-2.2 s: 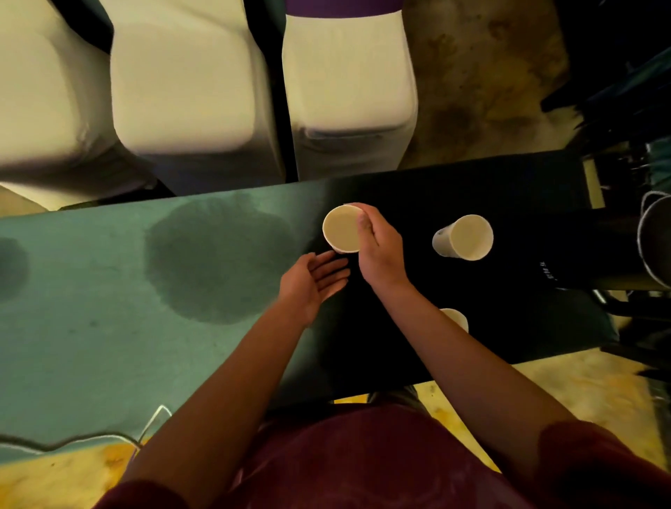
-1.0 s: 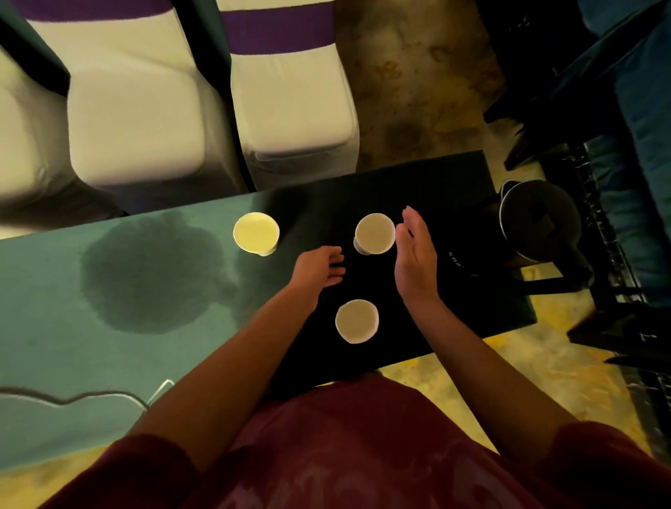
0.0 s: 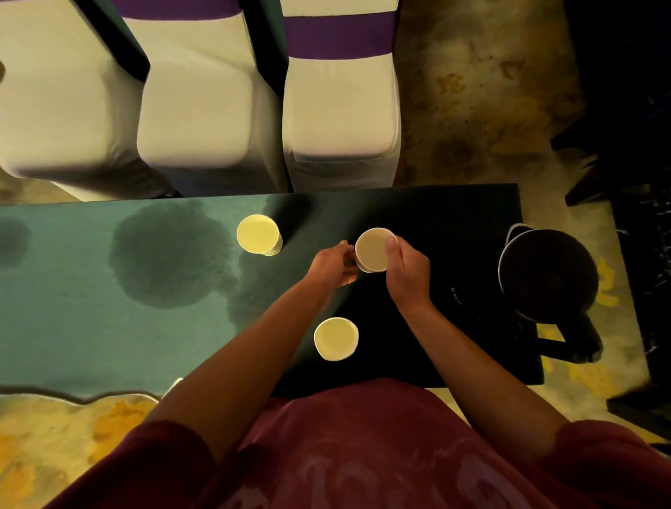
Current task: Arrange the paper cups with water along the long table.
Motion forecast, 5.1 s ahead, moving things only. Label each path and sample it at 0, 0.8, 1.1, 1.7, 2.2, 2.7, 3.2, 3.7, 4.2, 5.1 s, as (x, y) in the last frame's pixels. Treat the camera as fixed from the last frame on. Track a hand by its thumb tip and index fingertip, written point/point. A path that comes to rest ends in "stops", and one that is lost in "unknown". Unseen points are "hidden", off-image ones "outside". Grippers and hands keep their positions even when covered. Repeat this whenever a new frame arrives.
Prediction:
white paper cup: (374, 250) (261, 300) (178, 346) (106, 311) (118, 258) (120, 242) stops
left hand: (346, 243)/(361, 254) (260, 281)/(281, 276) (179, 318)/(198, 317) (110, 295)/(120, 294) (108, 262)/(123, 256) (115, 266)/(134, 261) (122, 298)/(137, 294) (114, 342)/(127, 334) (171, 366)/(181, 362) (296, 329)/(309, 327)
right hand: (392, 236)/(384, 241) (269, 278)/(257, 261) (173, 328)/(152, 320) (94, 293)/(88, 289) (110, 238)/(105, 237) (125, 225)/(120, 225) (116, 225)/(125, 223) (127, 305)/(150, 277) (230, 361)/(250, 329) (339, 330)/(346, 310)

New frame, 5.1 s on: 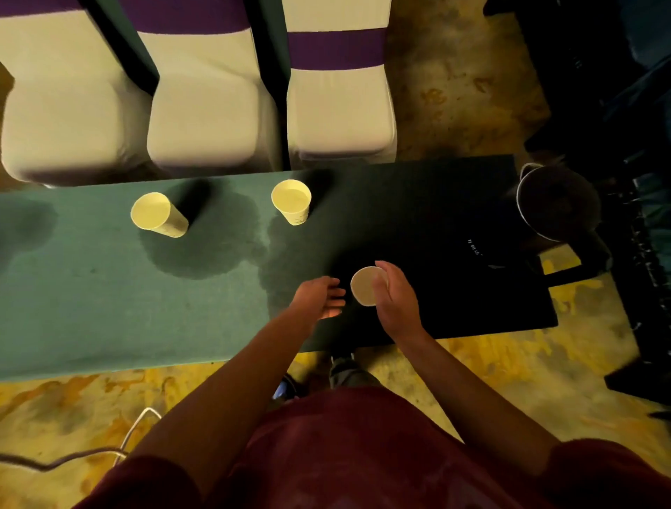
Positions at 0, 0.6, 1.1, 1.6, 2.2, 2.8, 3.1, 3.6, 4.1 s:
white paper cup: (367, 285) (364, 273) (348, 264) (280, 284) (61, 359) outside outside outside outside
left hand: (331, 283)/(341, 284) (332, 275)/(344, 280) (347, 262)/(348, 260) (283, 268)/(291, 261) (105, 325)/(105, 319) outside/(4, 272) outside outside outside
right hand: (376, 275)/(377, 262) (380, 258)/(372, 261) (365, 244)/(357, 252) (293, 259)/(280, 251) (92, 324)/(88, 320) outside outside outside outside

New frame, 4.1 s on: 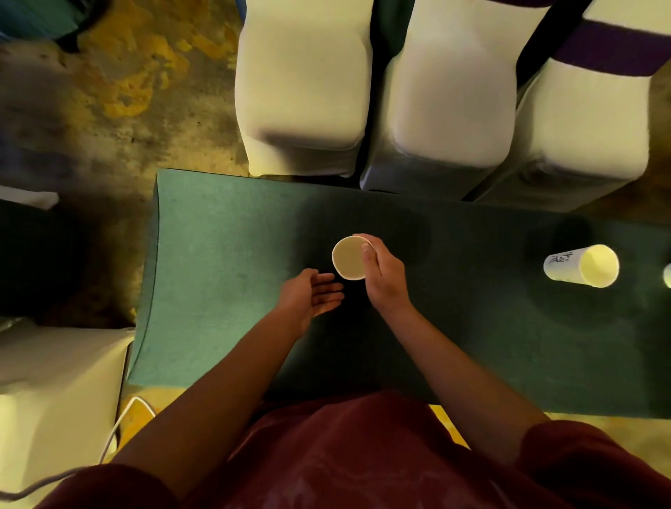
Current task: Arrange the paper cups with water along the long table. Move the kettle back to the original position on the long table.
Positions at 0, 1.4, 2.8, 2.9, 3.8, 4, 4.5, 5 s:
white paper cup: (352, 257) (578, 448) hidden hidden hidden hidden hidden hidden
left hand: (316, 276)/(335, 282) (658, 427)/(656, 436) outside outside outside outside outside outside
right hand: (366, 245)/(356, 238) outside outside outside outside outside outside outside

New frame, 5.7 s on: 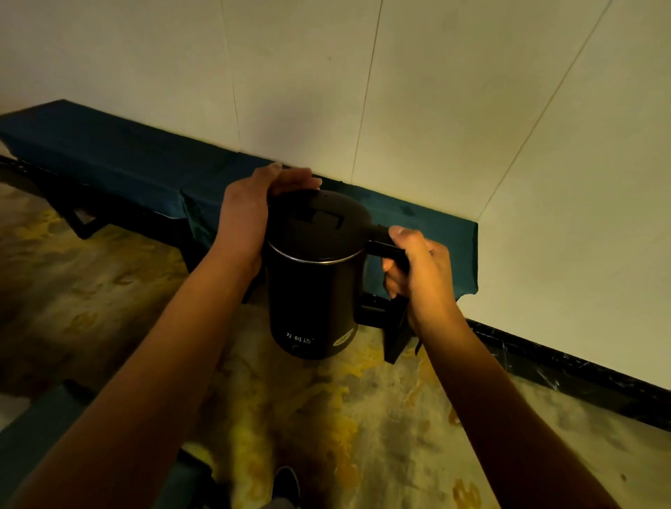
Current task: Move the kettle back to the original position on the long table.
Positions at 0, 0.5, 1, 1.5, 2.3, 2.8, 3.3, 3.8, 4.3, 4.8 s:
black electric kettle: (316, 273) (284, 195) (289, 149) (292, 143) (308, 167) (314, 165) (310, 160) (323, 166) (316, 166) (317, 168)
left hand: (276, 171)/(310, 180) (261, 127)/(283, 137) (269, 98)/(283, 107) (295, 107)/(297, 110) (310, 143)/(313, 144) (315, 144)/(318, 143) (311, 139)/(311, 140) (324, 142)/(325, 140) (312, 142)/(313, 145) (312, 145)/(315, 147)
right hand: (392, 229)/(386, 261) (331, 165)/(334, 192) (324, 125)/(325, 143) (322, 127)/(321, 134) (332, 157)/(328, 166) (337, 159)/(334, 168) (328, 154)/(327, 161) (345, 161)/(342, 171) (335, 159)/(337, 170) (336, 160)/(337, 177)

